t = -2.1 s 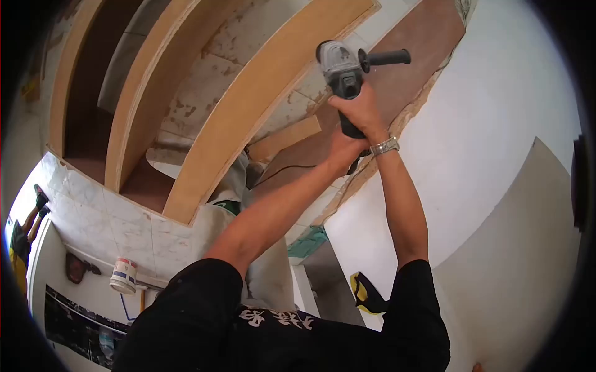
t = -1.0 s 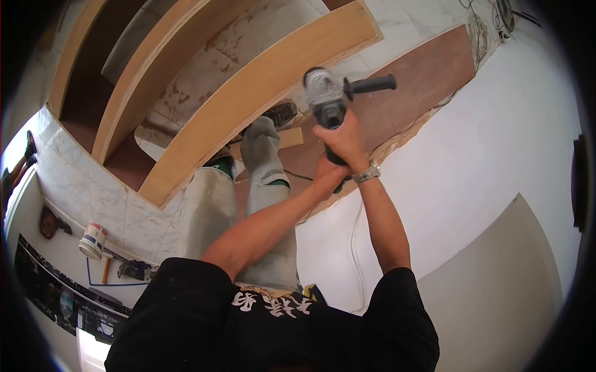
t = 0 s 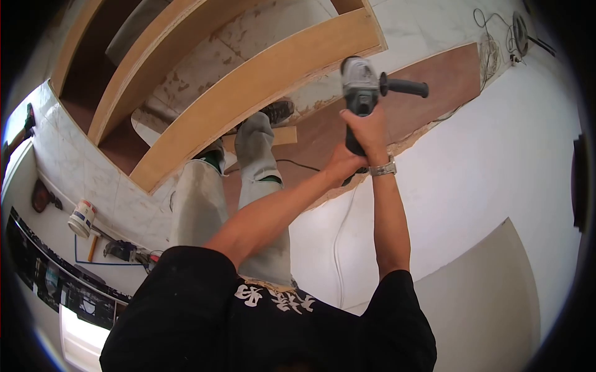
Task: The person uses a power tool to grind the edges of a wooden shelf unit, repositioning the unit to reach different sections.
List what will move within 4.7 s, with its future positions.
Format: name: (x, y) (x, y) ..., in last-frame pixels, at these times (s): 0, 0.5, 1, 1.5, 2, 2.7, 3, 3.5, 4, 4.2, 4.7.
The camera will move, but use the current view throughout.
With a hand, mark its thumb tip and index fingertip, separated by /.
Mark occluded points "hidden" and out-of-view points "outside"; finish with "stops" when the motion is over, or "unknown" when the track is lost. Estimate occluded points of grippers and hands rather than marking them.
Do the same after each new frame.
angle grinder with side handle: (360, 99) (343, 104) (357, 99) (376, 89) (387, 82) (394, 83) (397, 80) (400, 80) (385, 87) (398, 82) (357, 100)
left hand: (373, 164)/(371, 147) (364, 165)/(361, 150) (371, 162)/(368, 148) (388, 152)/(386, 140) (396, 145)/(394, 131) (404, 146)/(403, 133) (402, 146)/(401, 134) (398, 144)/(398, 132) (395, 149)/(391, 136) (403, 143)/(400, 131) (375, 157)/(371, 146)
right hand: (344, 111)/(356, 100) (328, 118)/(345, 103) (340, 111)/(354, 100) (360, 99)/(370, 93) (369, 94)/(379, 87) (381, 90)/(388, 89) (382, 90)/(391, 87) (382, 88)/(389, 88) (370, 96)/(380, 91) (382, 91)/(390, 89) (341, 111)/(357, 101)

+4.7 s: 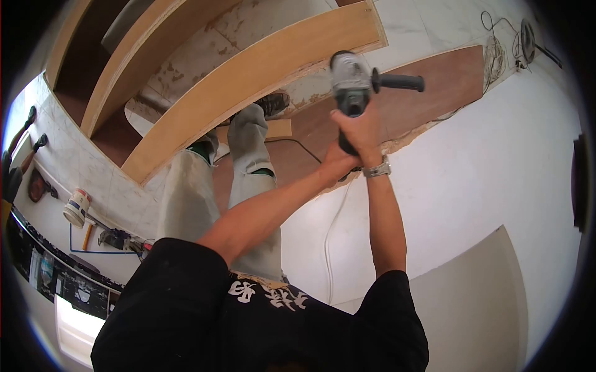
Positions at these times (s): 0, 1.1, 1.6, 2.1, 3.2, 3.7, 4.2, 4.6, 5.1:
angle grinder with side handle: (352, 98) (288, 128) (347, 99) (358, 92) (177, 338) (114, 311) (127, 319) (116, 327) (90, 312)
left hand: (368, 157)/(365, 146) (324, 177)/(320, 163) (360, 162)/(356, 147) (373, 155)/(370, 139) (199, 313)/(194, 304) (125, 302)/(119, 288) (118, 310)/(119, 304) (51, 220)/(51, 216) (60, 233)/(60, 227)
right hand: (335, 109)/(352, 98) (281, 143)/(300, 126) (331, 113)/(350, 101) (343, 103)/(357, 95) (152, 336)/(154, 335) (115, 309)/(113, 306) (118, 304)/(123, 304) (107, 320)/(112, 322) (82, 304)/(86, 306)

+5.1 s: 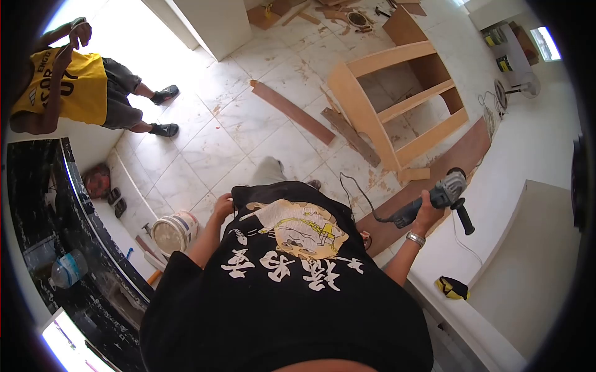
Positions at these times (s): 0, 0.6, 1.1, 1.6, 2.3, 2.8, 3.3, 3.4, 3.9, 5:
angle grinder with side handle: (433, 199) (414, 162) (392, 38) outside outside outside (467, 24) (471, 24) (463, 19) (434, 1)
black power cord: (359, 189) (359, 189) (359, 189) (359, 189) (356, 29) (301, 45) (315, 41) (324, 44) (391, 52) (391, 52)
left hand: (236, 200)/(237, 195) (196, 122)/(200, 118) (340, 23)/(352, 45) outside/(367, 1) outside outside (450, 3)/(448, 16) (454, 3)/(452, 17) outside/(443, 9) outside
right hand: (425, 191)/(433, 189) (416, 147)/(417, 151) (378, 23)/(389, 36) outside (371, 5)/(361, 10) (305, 27)/(301, 26) (315, 16)/(313, 15) (324, 14)/(321, 13) outside/(439, 7) outside/(436, 1)

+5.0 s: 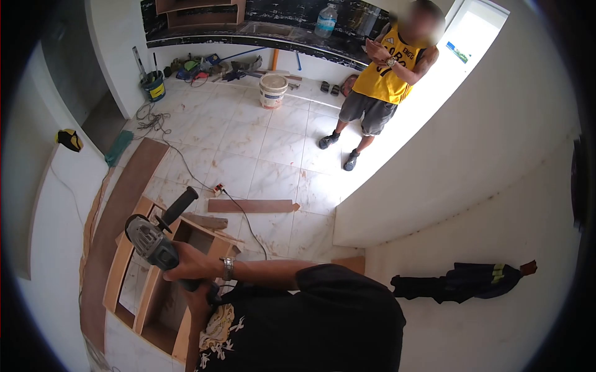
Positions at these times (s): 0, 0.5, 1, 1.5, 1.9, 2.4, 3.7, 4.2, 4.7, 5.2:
angle grinder with side handle: (163, 255) (167, 258) (155, 281) (133, 326) (142, 331) stops
left hand: (206, 279)/(201, 271) (207, 282)/(199, 275) (196, 300)/(192, 293) (156, 341)/(156, 335) (155, 330)/(156, 327) (143, 324)/(144, 320) stops
right hand: (168, 277)/(161, 257) (170, 258)/(166, 262) (152, 278)/(153, 279) (129, 324)/(140, 327) (147, 339)/(147, 333) (142, 333)/(142, 327) stops

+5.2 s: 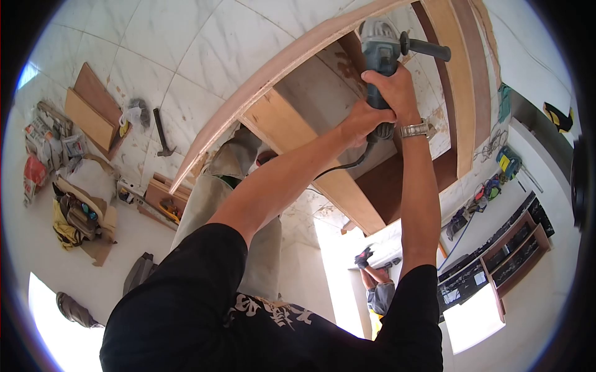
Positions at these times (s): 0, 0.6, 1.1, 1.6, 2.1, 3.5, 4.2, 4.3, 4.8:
angle grinder with side handle: (380, 60) (392, 60) (389, 54) (406, 98) (405, 104) (405, 105) (396, 75) (401, 79) (390, 55)
left hand: (397, 117)/(397, 108) (400, 118)/(399, 109) (394, 111)/(393, 102) (397, 149)/(397, 142) (394, 158)/(391, 142) (392, 157)/(388, 141) (389, 135)/(384, 121) (391, 138)/(386, 124) (387, 119)/(382, 106)
right hand: (368, 71)/(378, 69) (378, 72)/(383, 73) (372, 63)/(377, 65) (389, 103)/(393, 105) (388, 111)/(393, 109) (386, 106)/(390, 107) (378, 81)/(383, 83) (381, 84)/(385, 86) (371, 63)/(376, 65)

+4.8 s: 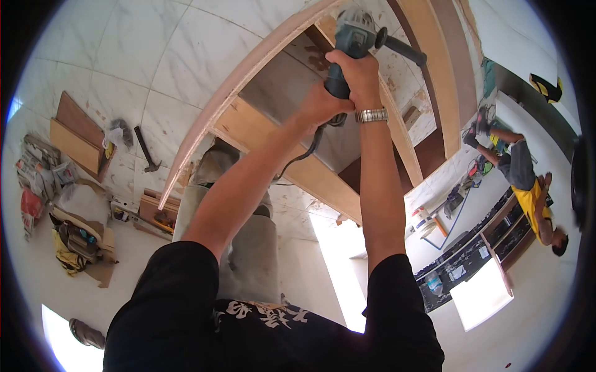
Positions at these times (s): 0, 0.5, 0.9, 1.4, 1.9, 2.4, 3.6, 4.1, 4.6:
angle grinder with side handle: (351, 45) (350, 45) (358, 66) (367, 80) (341, 54) (375, 107) (356, 55) (395, 130) (382, 121)
left hand: (356, 112)/(350, 99) (354, 111)/(348, 97) (352, 130)/(347, 116) (352, 140)/(350, 127) (338, 115)/(335, 106) (357, 155)/(353, 144) (347, 110)/(344, 103) (378, 172)/(375, 162) (370, 164)/(367, 154)
right hand: (331, 57)/(338, 57) (330, 55)/(337, 56) (333, 72)/(340, 73) (345, 86)/(351, 85) (323, 65)/(334, 68) (357, 108)/(360, 111) (336, 67)/(344, 70) (380, 135)/(381, 135) (367, 128)/(370, 127)

